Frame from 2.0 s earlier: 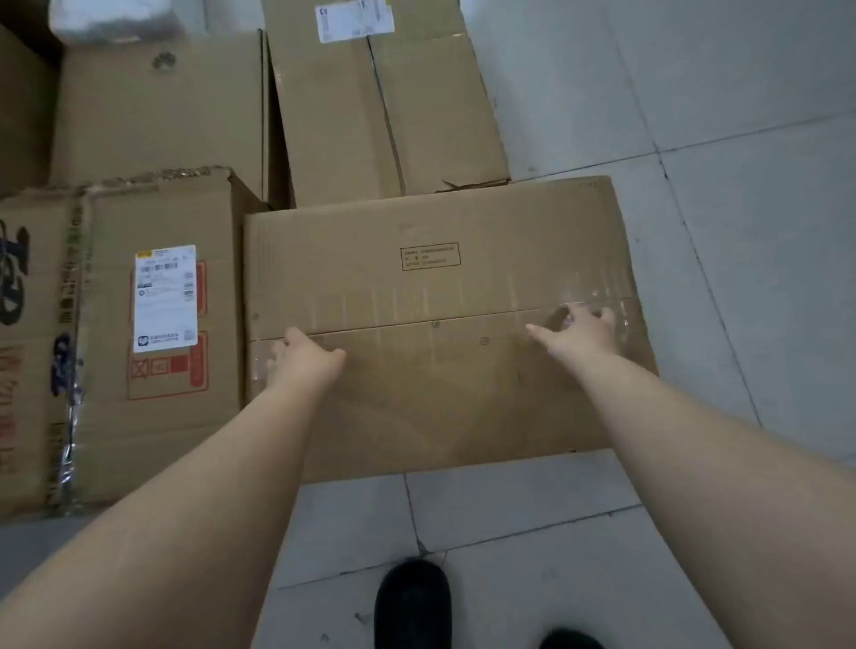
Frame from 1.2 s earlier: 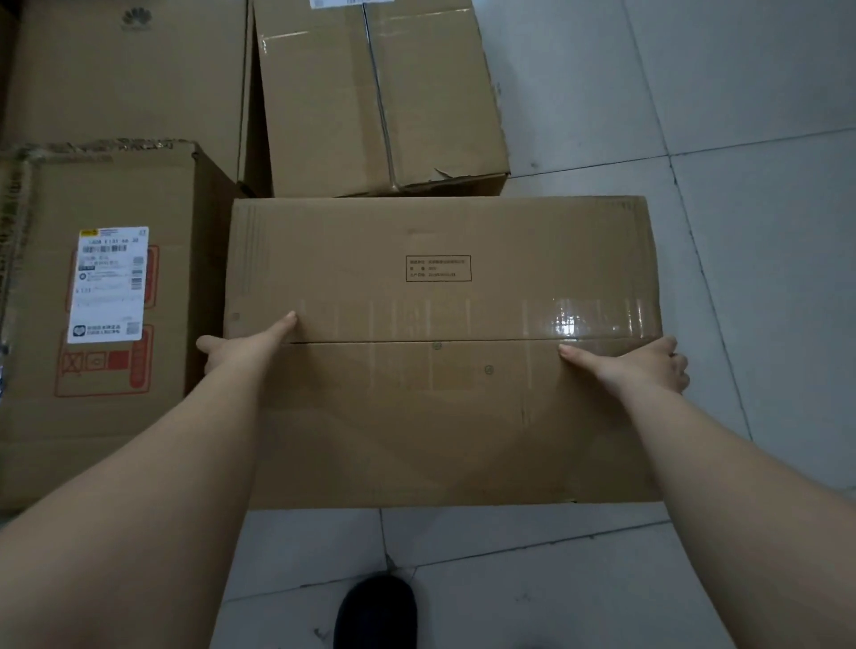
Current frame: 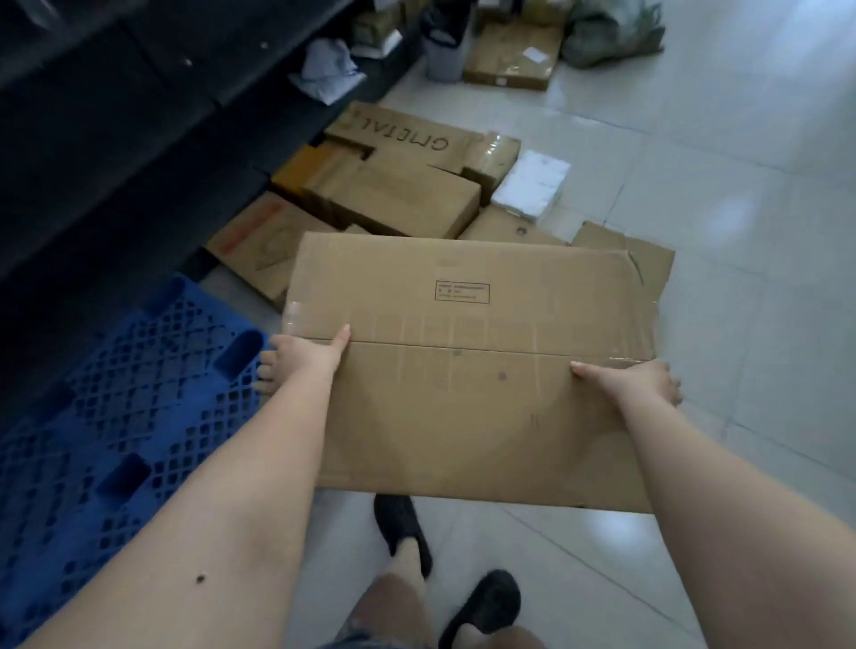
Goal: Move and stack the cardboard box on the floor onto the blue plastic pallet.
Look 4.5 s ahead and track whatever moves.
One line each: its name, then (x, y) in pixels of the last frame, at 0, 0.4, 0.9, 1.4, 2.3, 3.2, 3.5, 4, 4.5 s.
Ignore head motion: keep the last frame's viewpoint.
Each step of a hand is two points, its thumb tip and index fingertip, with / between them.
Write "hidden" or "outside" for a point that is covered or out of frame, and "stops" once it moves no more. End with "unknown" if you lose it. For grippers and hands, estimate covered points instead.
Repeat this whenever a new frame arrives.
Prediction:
large plain cardboard box: (471, 356) (221, 364) (73, 432) (51, 452) (115, 475) (111, 449) (85, 450) (57, 464) (75, 452)
left hand: (346, 327)/(275, 346) (36, 383)/outside outside outside (63, 557)/(14, 592) (100, 529)/(66, 572) (83, 525)/(47, 569) (93, 508)/(65, 529) (213, 405)/(208, 409)
right hand: (570, 364)/(651, 376) (313, 330)/(398, 309) (115, 353)/(200, 309) (47, 365)/(90, 320) (126, 481)/(132, 426) (153, 469)/(164, 412) (131, 462)/(139, 407) (138, 467)/(140, 428) (243, 377)/(261, 367)

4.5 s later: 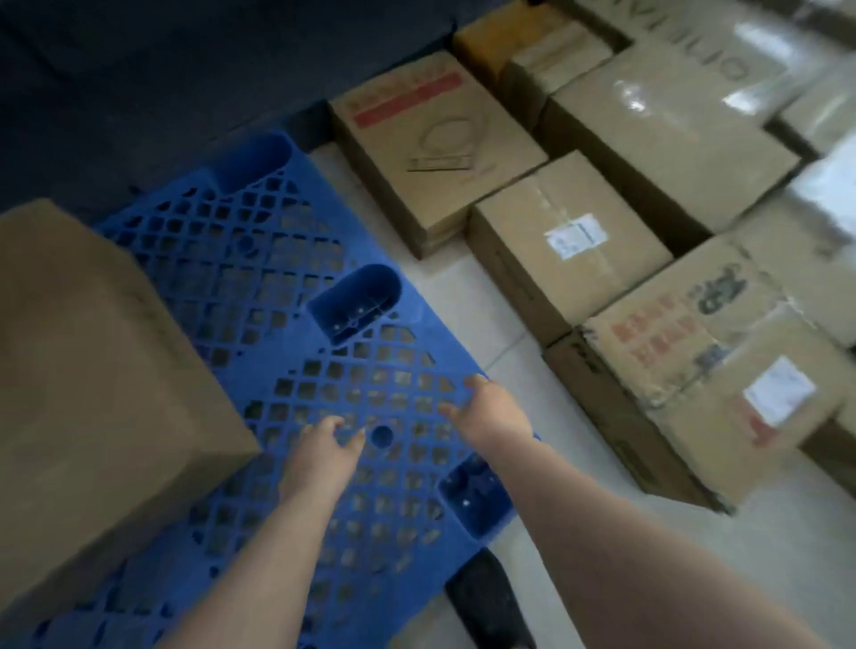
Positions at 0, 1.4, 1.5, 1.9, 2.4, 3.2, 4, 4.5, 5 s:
TOP logo cardboard box with red text: (716, 361) (691, 386) (696, 398) (654, 395) (426, 500) (305, 520) (220, 550) (179, 593) (179, 593)
left hand: (360, 429)/(338, 423) (641, 351)/(592, 309) (653, 354)/(605, 308) (594, 366)/(527, 304) outside outside (171, 644)/(130, 617) (587, 289)/(541, 287) (590, 242)/(549, 249)
right hand: (440, 399)/(464, 379) (732, 462)/(764, 510) (734, 482)/(760, 532) (710, 526)/(735, 557) outside/(594, 614) outside (300, 618)/(310, 576) (657, 292)/(660, 265) (645, 210)/(662, 193)

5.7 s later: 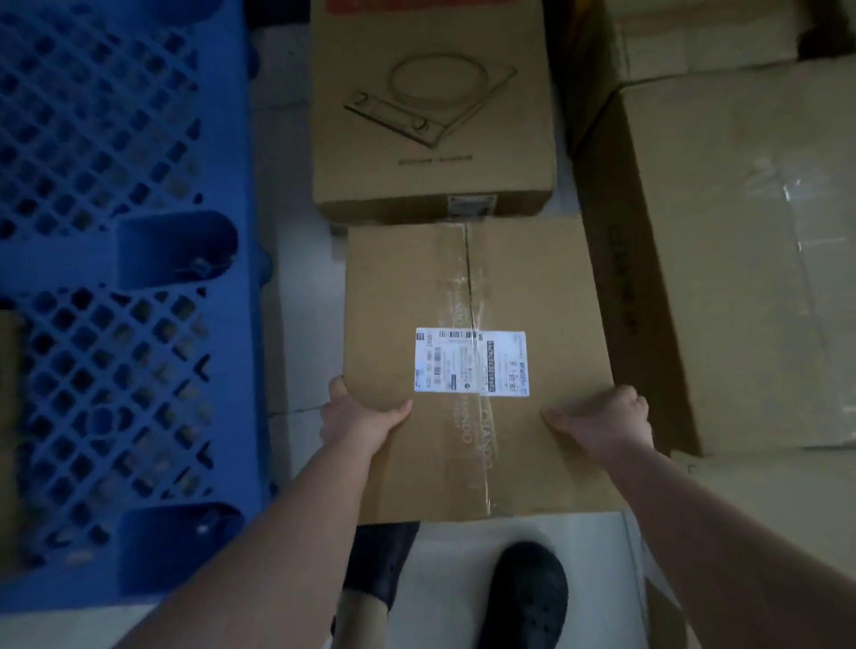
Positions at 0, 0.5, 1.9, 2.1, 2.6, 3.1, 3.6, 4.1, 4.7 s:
medium cardboard box with white shipping label: (475, 364) (79, 432) outside outside outside outside outside outside (9, 450)
induction cooker box with red stripe: (431, 94) (431, 94) (431, 94) (431, 94) (414, 86) outside (28, 95) outside outside
left hand: (414, 399)/(352, 377) outside (296, 106)/(270, 111) (337, 117)/(287, 115) (322, 130)/(285, 153) outside outside outside outside
right hand: (542, 410)/(615, 389) (223, 511)/(339, 427) (440, 58)/(501, 53) (487, 86)/(546, 82) (488, 117)/(546, 123) outside (86, 135)/(174, 95) (56, 132)/(118, 92) (15, 365)/outside

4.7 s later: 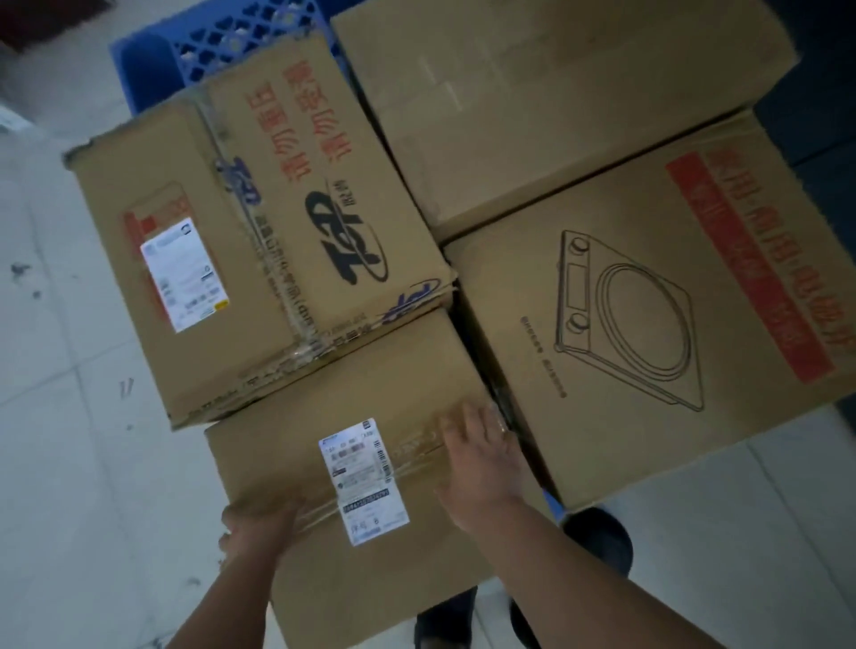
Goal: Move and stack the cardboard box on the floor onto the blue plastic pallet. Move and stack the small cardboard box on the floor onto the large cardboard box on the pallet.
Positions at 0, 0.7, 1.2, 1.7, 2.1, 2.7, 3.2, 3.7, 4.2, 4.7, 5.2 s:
medium cardboard box with white shipping label: (374, 475) (364, 476) outside stops
left hand: (306, 502)/(241, 516) (316, 485)/(269, 451) unknown
right hand: (447, 482)/(444, 401) (449, 478)/(451, 424) unknown

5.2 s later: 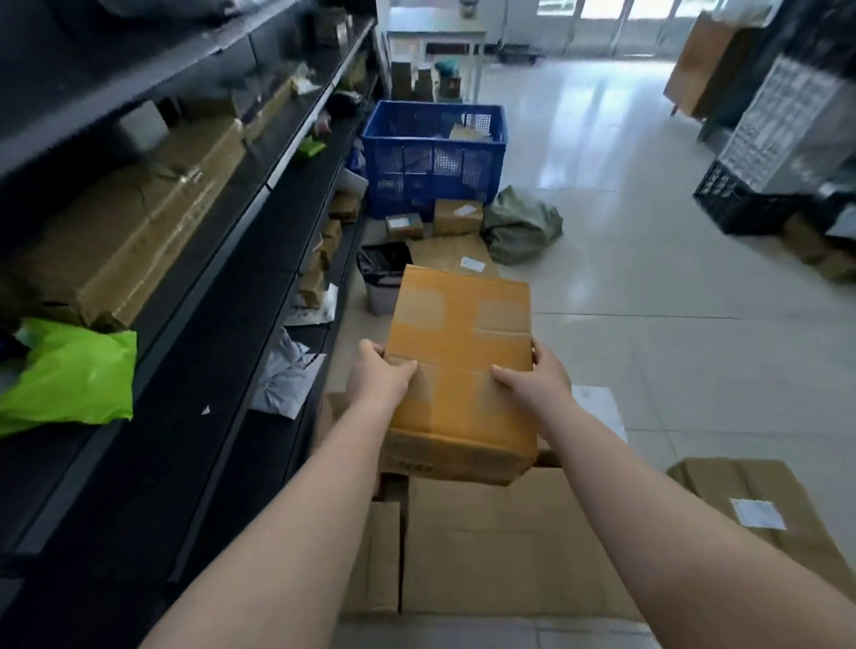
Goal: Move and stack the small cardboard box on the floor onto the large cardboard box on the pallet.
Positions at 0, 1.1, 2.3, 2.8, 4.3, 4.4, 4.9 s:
small orange-taped box: (461, 364) outside hidden outside outside stops
left hand: (410, 354)/(383, 352) outside unknown
right hand: (489, 361)/(520, 338) outside unknown

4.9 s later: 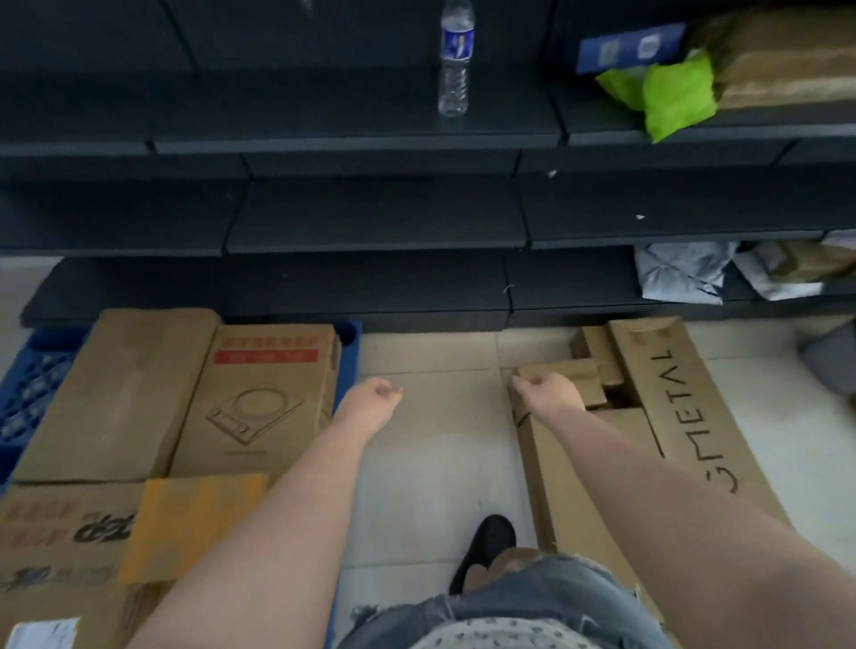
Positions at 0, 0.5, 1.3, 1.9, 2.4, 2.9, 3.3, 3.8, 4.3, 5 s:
small plain cardboard box with clear tape: (564, 381) (564, 381) (563, 382) (516, 364) (491, 371) (378, 346) (137, 549) outside outside (175, 542)
left hand: (399, 384)/(393, 389) (510, 350)/(498, 351) (539, 373)/(532, 360) (507, 380)/(496, 374) (485, 386)/(473, 382) (380, 386)/(358, 379) (173, 587)/(139, 600) outside outside (340, 432)/(334, 431)
right hand: (516, 375)/(523, 389) (598, 360)/(606, 376) (555, 384)/(561, 401) (515, 372)/(522, 383) (496, 386)/(517, 384) (396, 366)/(417, 347) (193, 541)/(222, 492) outside/(184, 590) (191, 634)/(187, 572) (376, 414)/(387, 399)

